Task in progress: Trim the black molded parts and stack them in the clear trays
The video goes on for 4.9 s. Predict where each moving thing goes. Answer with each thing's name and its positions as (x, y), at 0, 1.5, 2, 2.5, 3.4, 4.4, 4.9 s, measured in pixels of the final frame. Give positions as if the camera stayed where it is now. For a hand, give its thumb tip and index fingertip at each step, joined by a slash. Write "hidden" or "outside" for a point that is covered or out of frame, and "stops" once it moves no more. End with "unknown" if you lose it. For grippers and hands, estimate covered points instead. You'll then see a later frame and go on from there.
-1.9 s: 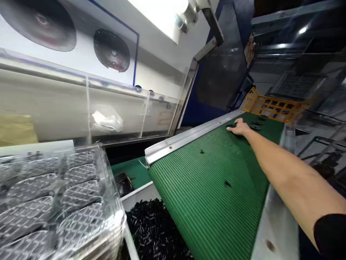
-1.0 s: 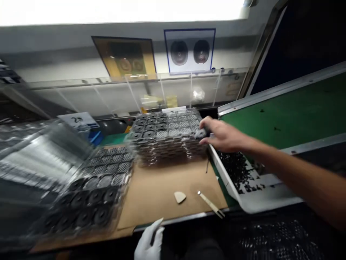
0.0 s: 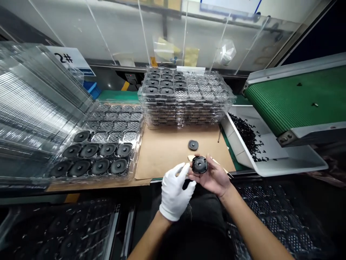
black oval molded part: (200, 165) (176, 171) (180, 177) (182, 178) (187, 185) (187, 193) (180, 180)
cream wedge-shaped pad: (191, 157) (192, 181) (193, 178) (197, 180) (198, 180) (194, 184) (194, 185)
left hand: (190, 179)/(188, 166) (179, 179)/(180, 179) (178, 182)/(181, 181) (180, 183)/(183, 183) (178, 185)/(185, 178) (180, 187)/(188, 181) (170, 179)/(176, 173)
right hand: (206, 155)/(195, 157) (192, 187)/(188, 178) (197, 182)/(191, 175) (198, 184)/(194, 178) (198, 183)/(193, 179) (201, 183)/(188, 184) (197, 188)/(190, 183)

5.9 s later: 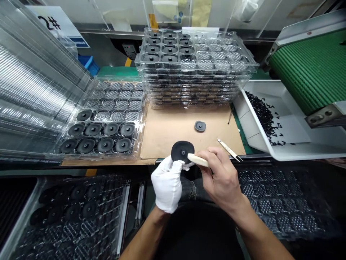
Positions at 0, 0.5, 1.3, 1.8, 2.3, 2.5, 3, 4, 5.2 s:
black oval molded part: (183, 152) (183, 154) (187, 158) (189, 170) (187, 160) (188, 162) (183, 155) (168, 158) (180, 156)
cream wedge-shaped pad: (198, 160) (205, 153) (202, 157) (190, 162) (193, 160) (193, 161) (192, 171) (214, 160) (210, 169)
left hand: (182, 159)/(185, 159) (182, 160)/(185, 157) (181, 164)/(186, 160) (186, 168)/(191, 165) (185, 167)/(188, 165) (183, 167)/(187, 164) (182, 164)/(184, 161) (179, 159)/(179, 156) (196, 163)/(193, 158)
right hand: (204, 164)/(196, 156) (207, 157)/(202, 148) (207, 160)/(200, 152) (200, 163)/(189, 159) (198, 164)/(192, 160) (198, 165)/(191, 160) (197, 173)/(191, 166) (211, 164)/(211, 156) (210, 172)/(207, 167)

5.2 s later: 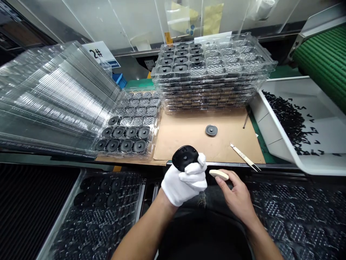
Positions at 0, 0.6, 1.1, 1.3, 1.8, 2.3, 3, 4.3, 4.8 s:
black oval molded part: (185, 157) (189, 97) (191, 66) (195, 67) stops
black oval molded part: (211, 131) (211, 131) (211, 131) (211, 131) (206, 129) (193, 184) (183, 157) (194, 165) (198, 171)
cream wedge-shaped pad: (219, 175) (215, 169) (218, 140) (218, 126) (209, 121) (183, 159) (200, 165) (208, 162) (211, 170)
right hand: (218, 177)/(216, 172) (214, 172)/(212, 170) (218, 141)/(219, 139) (213, 131)/(219, 125) (204, 133)/(209, 119) (200, 201)/(184, 156) (199, 174)/(199, 161) (213, 168)/(206, 160) (216, 173)/(207, 168)

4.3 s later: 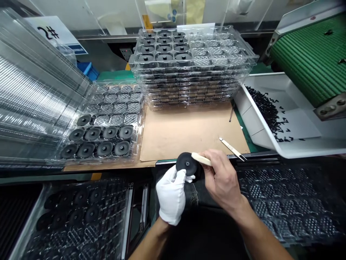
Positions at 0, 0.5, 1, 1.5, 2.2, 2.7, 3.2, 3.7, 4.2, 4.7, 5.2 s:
black oval molded part: (187, 164) (191, 169) (191, 169) (194, 176) (196, 185) (187, 162) (187, 155) (184, 156) (181, 153) (185, 158) (187, 160)
cream wedge-shaped pad: (202, 159) (205, 167) (206, 167) (203, 171) (204, 177) (201, 169) (200, 163) (194, 168) (192, 169) (201, 158) (212, 152)
left hand: (184, 167)/(187, 167) (184, 170)/(188, 167) (183, 168)/(188, 164) (183, 169)/(192, 168) (190, 172)/(198, 177) (176, 158)/(184, 156) (183, 159)/(183, 153) (179, 161)/(180, 156) (178, 159)/(178, 155) (183, 163)/(186, 162) (183, 164)/(187, 161)
right hand: (207, 164)/(200, 158) (210, 169)/(202, 165) (211, 169)/(202, 164) (212, 174)/(199, 171) (217, 174)/(200, 178) (206, 173)/(197, 168) (198, 169)/(196, 161) (198, 168)/(193, 162) (196, 174)/(190, 165) (206, 162)/(198, 154) (214, 157)/(208, 149)

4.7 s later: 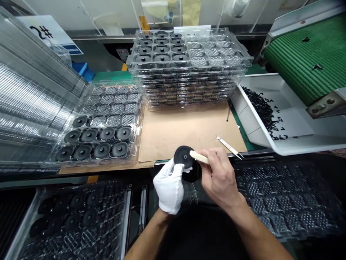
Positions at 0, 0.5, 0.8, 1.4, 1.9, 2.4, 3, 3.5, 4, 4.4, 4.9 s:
black oval molded part: (184, 157) (186, 159) (188, 157) (189, 158) (184, 154) (188, 165) (188, 162) (188, 163) (181, 162) (184, 163) (188, 164)
cream wedge-shaped pad: (200, 157) (210, 150) (203, 157) (205, 156) (194, 168) (201, 165) (201, 158) (196, 162) (198, 145) (199, 138) (199, 138)
left hand: (183, 162)/(185, 161) (183, 163)/(186, 160) (185, 162)/(188, 160) (185, 163)/(185, 158) (182, 159)/(181, 155) (179, 163)/(186, 158) (185, 168)/(188, 163) (184, 166)/(188, 167) (177, 166)/(182, 165) (180, 167)/(185, 167) (196, 172)/(177, 150)
right hand: (204, 160)/(197, 153) (213, 155)/(207, 147) (208, 160)/(200, 154) (209, 160)/(202, 154) (200, 173)/(191, 164) (210, 167)/(199, 162) (200, 162)/(196, 156) (197, 165)/(192, 161) (197, 146)/(199, 142) (200, 151)/(197, 145) (197, 165)/(193, 156)

